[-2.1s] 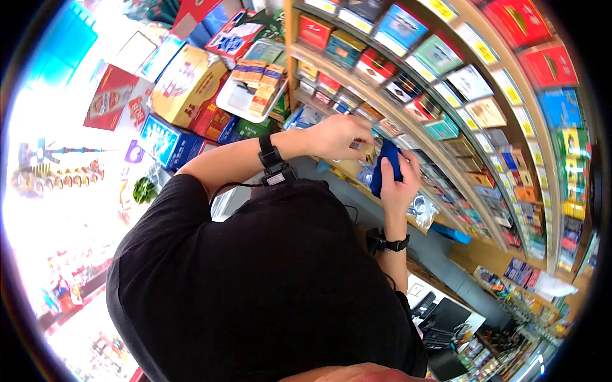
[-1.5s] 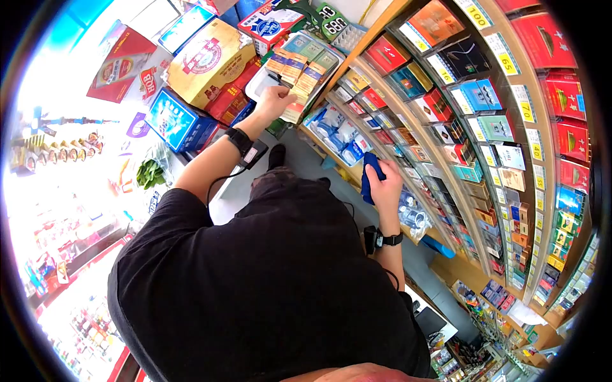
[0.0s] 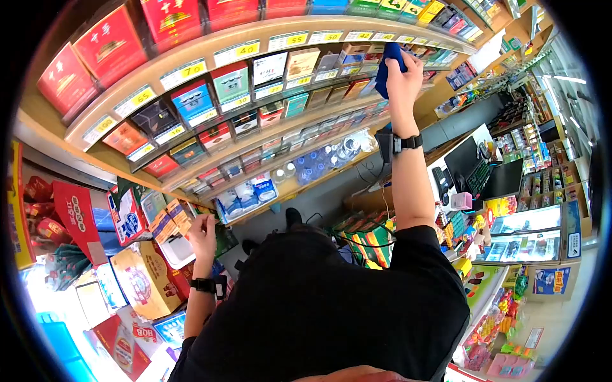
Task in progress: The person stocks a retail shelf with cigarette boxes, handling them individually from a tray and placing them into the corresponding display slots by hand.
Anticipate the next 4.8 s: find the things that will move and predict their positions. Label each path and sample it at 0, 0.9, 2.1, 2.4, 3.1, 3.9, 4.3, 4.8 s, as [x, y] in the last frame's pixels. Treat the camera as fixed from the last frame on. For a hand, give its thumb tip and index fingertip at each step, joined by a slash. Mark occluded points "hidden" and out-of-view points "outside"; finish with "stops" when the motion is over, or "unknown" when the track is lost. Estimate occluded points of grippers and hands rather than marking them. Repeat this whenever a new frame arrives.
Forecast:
blue cloth: [388, 69] [374, 70] [382, 95] [371, 123] [360, 138] [359, 140] [360, 136] [345, 129]
orange cigarette pack: hidden hidden [392, 53] [392, 53] [392, 53] [399, 57] [396, 89] [320, 136]
left hand: [210, 214]/[210, 215] [239, 204]/[237, 206] [244, 204]/[243, 206] [306, 155]/[304, 147] [390, 62]/[398, 40] [395, 62]/[397, 49] [386, 90]/[391, 80] [325, 137]/[327, 124]
right hand: [387, 54]/[394, 46] [368, 55]/[374, 41] [381, 87]/[388, 71] [371, 114]/[374, 105] [361, 129]/[361, 120] [358, 132]/[356, 123] [358, 127]/[360, 121] [345, 138]/[344, 121]

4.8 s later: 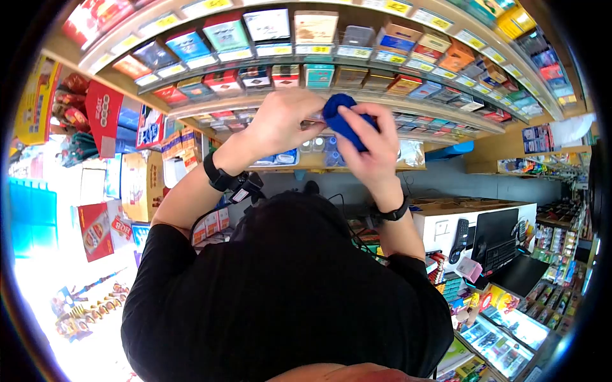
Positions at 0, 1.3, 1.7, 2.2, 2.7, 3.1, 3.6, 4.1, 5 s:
blue cloth: [344, 118] [238, 166] [238, 169] [252, 168] [291, 158] [347, 159] [371, 155] [376, 156] [370, 154]
orange cigarette pack: [317, 117] [170, 173] [183, 167] stops
orange cigarette pack: [457, 57] [457, 57] [457, 57] [457, 57] [457, 57] [457, 57] [457, 57] [457, 57] [421, 106]
left hand: [322, 120]/[327, 106] [167, 166]/[164, 166] [180, 164]/[181, 164] [179, 159]/[179, 160] [227, 143]/[228, 138] [377, 88]/[393, 69] [457, 79]/[476, 56] [452, 59]/[464, 42] [412, 98]/[430, 90]
right hand: [342, 130]/[343, 108] [230, 159]/[231, 148] [231, 161]/[233, 150] [246, 159]/[249, 149] [292, 147]/[299, 143] [351, 147]/[356, 147] [376, 143]/[378, 144] [381, 144]/[382, 144] [374, 142]/[376, 142]

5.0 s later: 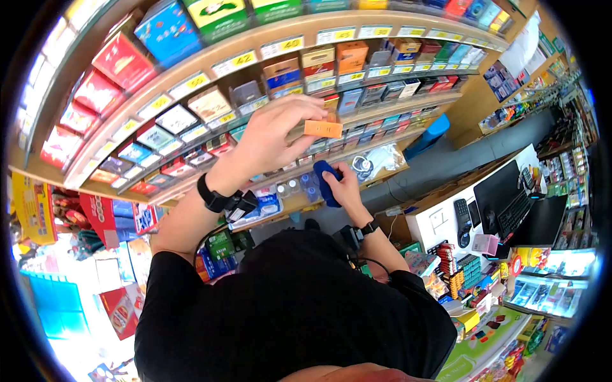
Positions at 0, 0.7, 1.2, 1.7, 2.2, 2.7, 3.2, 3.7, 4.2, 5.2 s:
blue cloth: [326, 182] [217, 199] [182, 231] [202, 233] [206, 235] [228, 231] [267, 220] [332, 190] [370, 170] [371, 166]
orange cigarette pack: [323, 128] [211, 204] [187, 231] [176, 246] [181, 245] stops
left hand: [310, 125]/[318, 110] [209, 205]/[205, 194] [184, 236]/[179, 232] [168, 245]/[167, 243] [180, 239]/[182, 234] [166, 226]/[165, 230] [210, 219]/[209, 218] [309, 171]/[316, 160] [404, 87]/[411, 65] [407, 58]/[405, 39]
right hand: [325, 170]/[329, 169] [219, 203]/[210, 191] [183, 231]/[174, 224] [197, 229]/[195, 219] [204, 233]/[203, 224] [224, 220]/[234, 218] [268, 206]/[273, 209] [339, 177]/[341, 180] [372, 162]/[375, 159] [377, 157]/[376, 155]

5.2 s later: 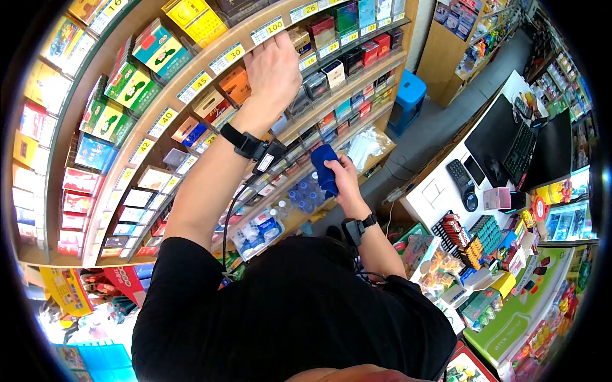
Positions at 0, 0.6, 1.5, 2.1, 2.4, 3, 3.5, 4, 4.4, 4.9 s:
blue cloth: [325, 169] [325, 172] [215, 236] [198, 278] [203, 282] [214, 281] [221, 275] [244, 257] [290, 222] [310, 194]
gold and blue cigarette pack: [299, 42] [297, 67] [216, 231] [196, 278] [181, 291] [205, 283] hidden hidden hidden hidden
left hand: [297, 52]/[282, 36] [296, 69]/[287, 52] [216, 239]/[213, 227] [200, 280]/[197, 275] [181, 290]/[178, 285] [196, 284]/[196, 282] [192, 284]/[193, 286] [187, 261]/[186, 252] [224, 177]/[215, 154] [302, 69]/[285, 39]
right hand: [327, 158]/[328, 156] [327, 161]/[328, 162] [217, 234]/[207, 224] [196, 275]/[189, 269] [200, 279]/[194, 272] [208, 277]/[205, 270] [216, 271]/[215, 264] [239, 252]/[242, 244] [286, 213]/[291, 208] [309, 184]/[312, 180]

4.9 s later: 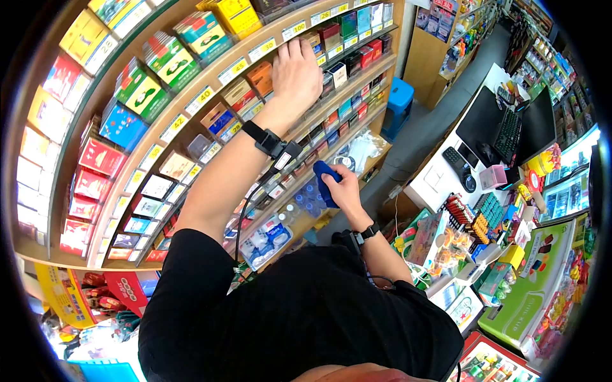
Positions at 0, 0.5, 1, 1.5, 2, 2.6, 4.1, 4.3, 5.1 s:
blue cloth: [326, 182] [330, 179] [332, 180] [332, 177] [241, 221] [223, 265] [236, 273] [236, 265] [246, 255]
gold and blue cigarette pack: [312, 43] [312, 43] [316, 45] [323, 97] [237, 222] [224, 267] [213, 295] [207, 299] [207, 299]
left hand: [318, 65]/[305, 40] [308, 51]/[303, 36] [316, 50]/[306, 39] [317, 98]/[315, 83] [243, 226]/[238, 214] [221, 271]/[217, 265] [207, 293]/[211, 295] [190, 296]/[190, 294] [234, 249]/[238, 239]
right hand: [324, 173]/[326, 170] [328, 170]/[328, 167] [329, 170]/[330, 168] [329, 171]/[329, 169] [244, 230]/[228, 218] [218, 262]/[213, 254] [228, 266]/[231, 266] [227, 256]/[231, 248] [250, 245]/[248, 235]

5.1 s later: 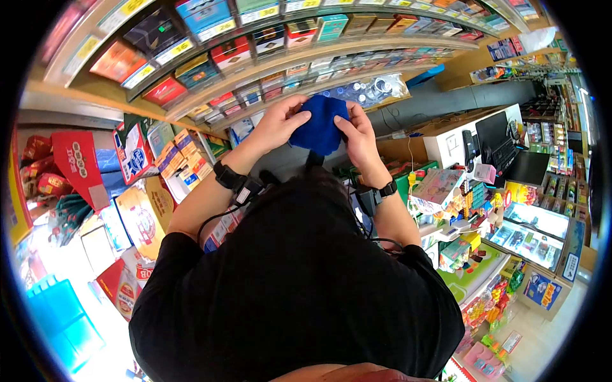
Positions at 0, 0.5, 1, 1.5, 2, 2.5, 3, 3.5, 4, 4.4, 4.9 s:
blue cloth: [319, 124] [354, 102] [401, 104] [401, 99] [397, 88] [397, 96] [405, 93] [431, 102] [441, 106] [441, 110] [437, 111]
left hand: [308, 112]/[314, 102] [347, 97]/[347, 91] [379, 103]/[369, 93] [383, 97]/[374, 101] [389, 63]/[398, 69] [394, 83]/[394, 58] [400, 90]/[396, 79] [469, 69]/[464, 56] [486, 25]/[490, 12] [476, 9]/[476, 2] [488, 21]/[485, 11]
right hand: [335, 114]/[334, 103] [377, 99]/[376, 91] [422, 88]/[418, 92] [438, 86]/[441, 80] [416, 94]/[416, 96] [416, 86]/[425, 75] [410, 99]/[426, 84] [443, 98]/[436, 90] [439, 103]/[442, 93] [440, 107]/[442, 98] [439, 106]/[439, 98]

